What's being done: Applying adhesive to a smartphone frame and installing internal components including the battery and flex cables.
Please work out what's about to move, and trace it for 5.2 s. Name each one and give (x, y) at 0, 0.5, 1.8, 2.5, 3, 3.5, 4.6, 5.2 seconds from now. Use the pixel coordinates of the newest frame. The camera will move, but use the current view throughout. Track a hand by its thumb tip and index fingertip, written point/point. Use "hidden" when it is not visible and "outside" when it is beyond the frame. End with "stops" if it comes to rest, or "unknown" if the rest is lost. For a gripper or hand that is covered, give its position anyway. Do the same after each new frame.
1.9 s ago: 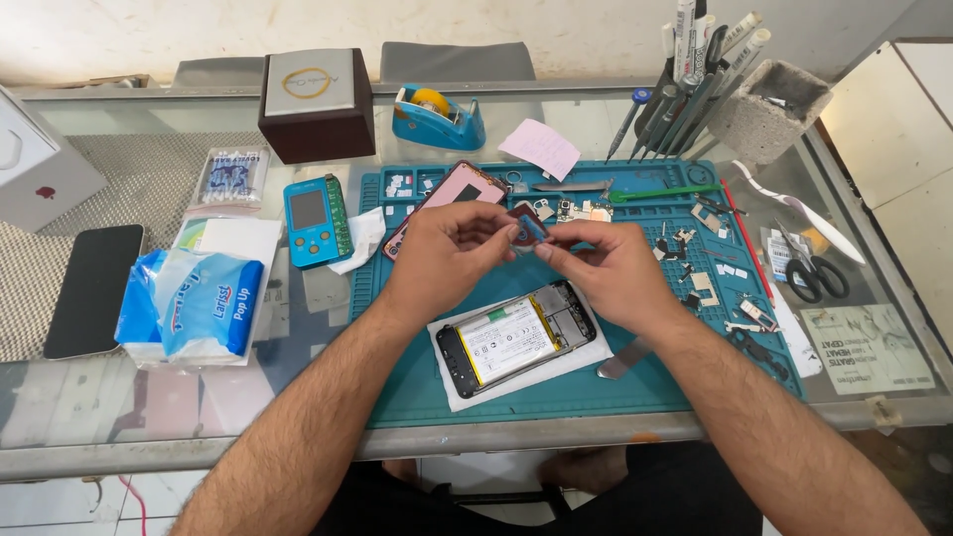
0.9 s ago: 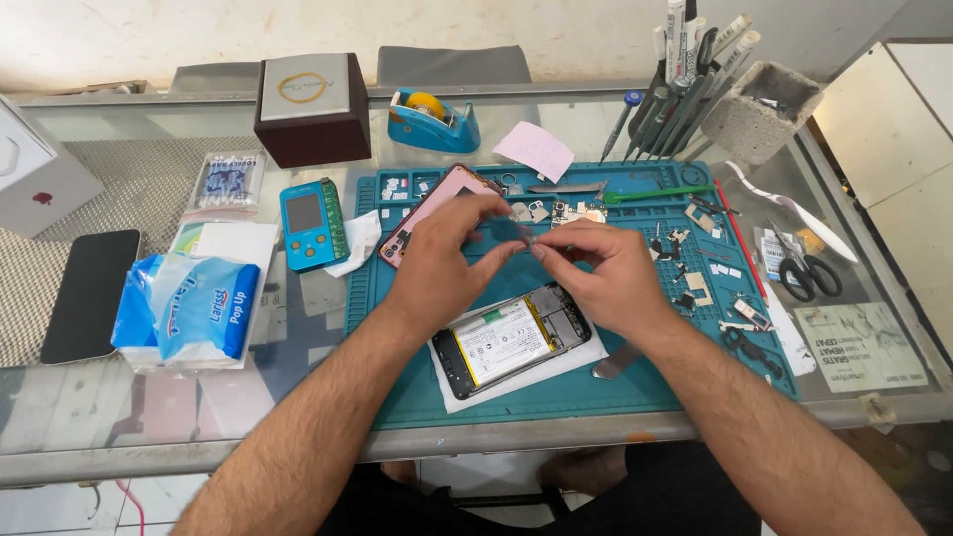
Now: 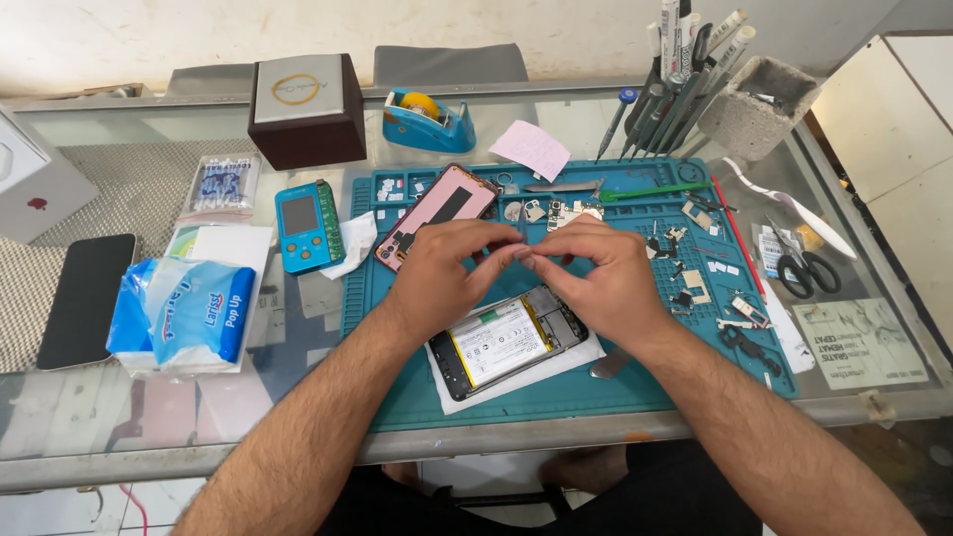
small blue-and-white plastic packet: (526, 246) hidden (519, 231) (520, 226) (530, 227) (532, 233) (528, 251) (521, 242)
left hand: (522, 247)/(527, 232) (524, 249)/(530, 240) (508, 235)/(503, 206) (508, 235)/(490, 212) (534, 268)/(528, 252) (519, 263)/(528, 255) (516, 256)/(519, 264) (508, 246)/(509, 200)
right hand: (531, 258)/(527, 251) (525, 266)/(527, 257) (544, 247)/(540, 222) (538, 244)/(537, 232) (535, 251)/(530, 246) (534, 249)/(528, 247) (539, 251)/(534, 262) (541, 254)/(550, 240)

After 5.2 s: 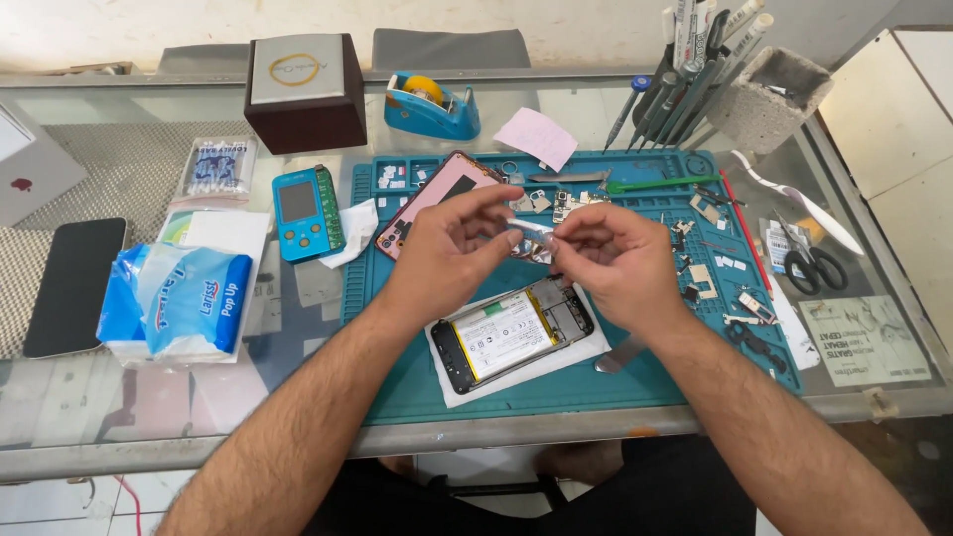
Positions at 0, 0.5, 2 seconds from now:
small blue-and-white plastic packet: (529, 234) (524, 236) (518, 250)
left hand: (516, 238)/(518, 191) (518, 236)/(512, 191) (512, 230)/(517, 222)
right hand: (549, 247)/(558, 233) (542, 250)/(550, 233) (542, 255)/(541, 245)

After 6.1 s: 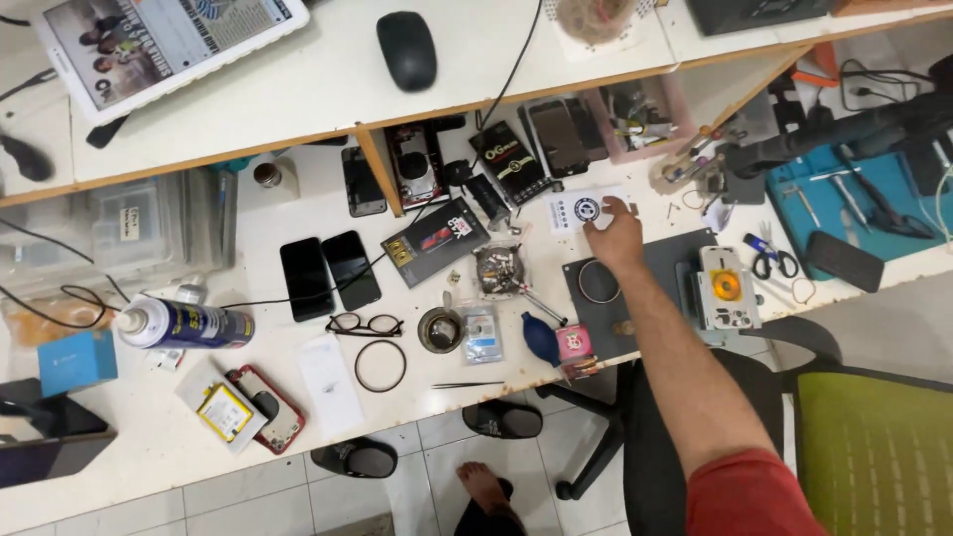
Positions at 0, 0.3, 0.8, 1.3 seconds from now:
left hand: (358, 515)/(351, 499) (430, 494)/(422, 483) (481, 463)/(469, 456) (284, 495)/(220, 448)
right hand: (590, 224)/(605, 201) (599, 218)/(616, 193) (630, 209)/(661, 184) (617, 206)/(651, 184)

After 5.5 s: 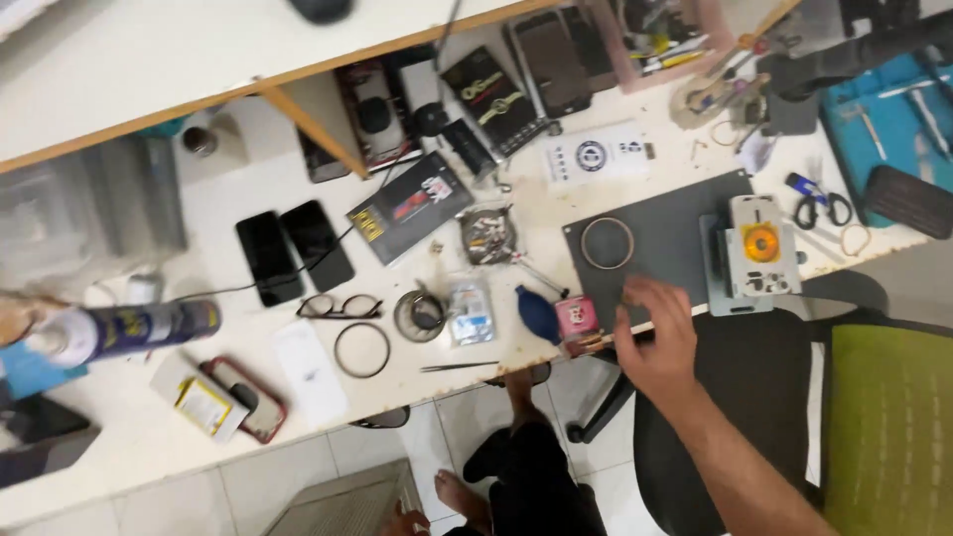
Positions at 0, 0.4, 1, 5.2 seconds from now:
right hand: (626, 308)/(626, 294) outside (384, 534)/(367, 511) outside

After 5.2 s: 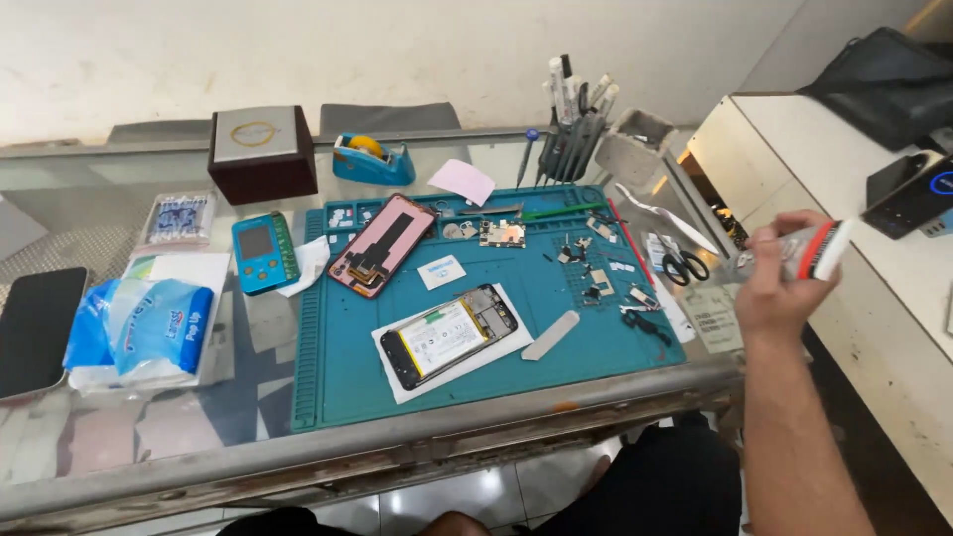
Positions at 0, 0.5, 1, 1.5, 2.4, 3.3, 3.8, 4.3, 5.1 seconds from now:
B-7000 glue tube: (797, 253) (794, 283) (788, 290) (808, 299) (807, 285) (599, 202) (588, 203) (584, 210) (574, 194)
right hand: (767, 230)/(779, 223) (817, 283)/(808, 279) (847, 311)/(821, 284) (782, 262)/(819, 280) (764, 249)/(802, 253) (560, 222)/(578, 201) (554, 228)/(568, 203) (552, 235)/(566, 209) (549, 232)/(556, 207)

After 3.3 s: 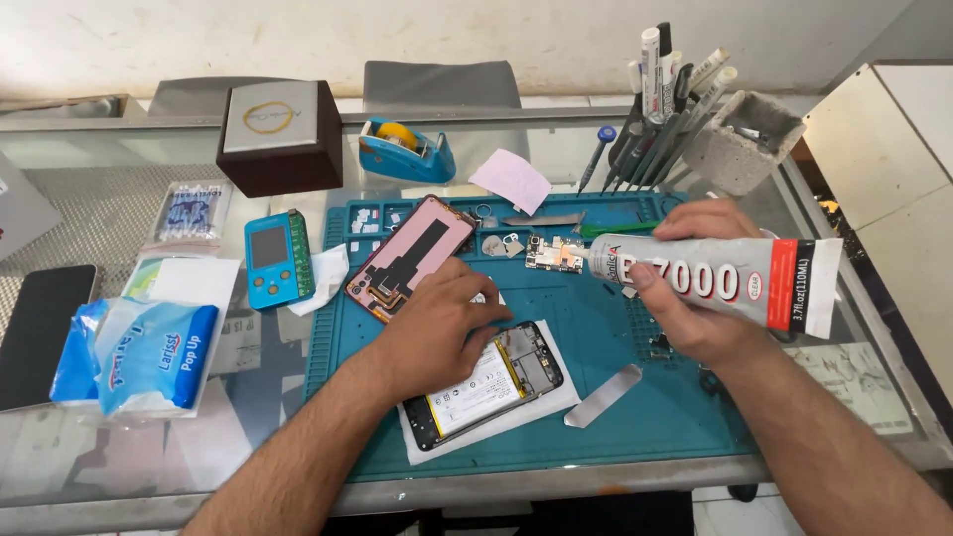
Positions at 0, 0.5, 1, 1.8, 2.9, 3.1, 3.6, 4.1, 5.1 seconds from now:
B-7000 glue tube: (707, 278) (690, 283) (680, 287) (666, 255) (849, 317) (850, 315) (853, 336) (857, 362) (857, 362)
open smartphone frame with battery: (482, 386) (482, 386) (482, 386) (482, 386) (482, 386) (482, 384) (481, 384) (489, 380) (495, 365)
long thin metal tweezers: hidden hidden hidden hidden hidden hidden hidden (664, 154) (742, 216)
left hand: (491, 328)/(507, 318) (499, 331)/(501, 332) (471, 306)/(476, 307) (514, 430)/(491, 331) (492, 429)/(491, 332) (491, 429)/(491, 332) (487, 428)/(488, 338) (493, 424)/(497, 333) (508, 405)/(508, 320)
right hand: (633, 263)/(662, 235) (625, 272)/(649, 240) (619, 280)/(644, 247) (616, 273)/(629, 239) (817, 316)/(858, 314) (815, 301)/(859, 309) (717, 227)/(732, 196) (652, 187)/(659, 183) (658, 223)/(662, 211)

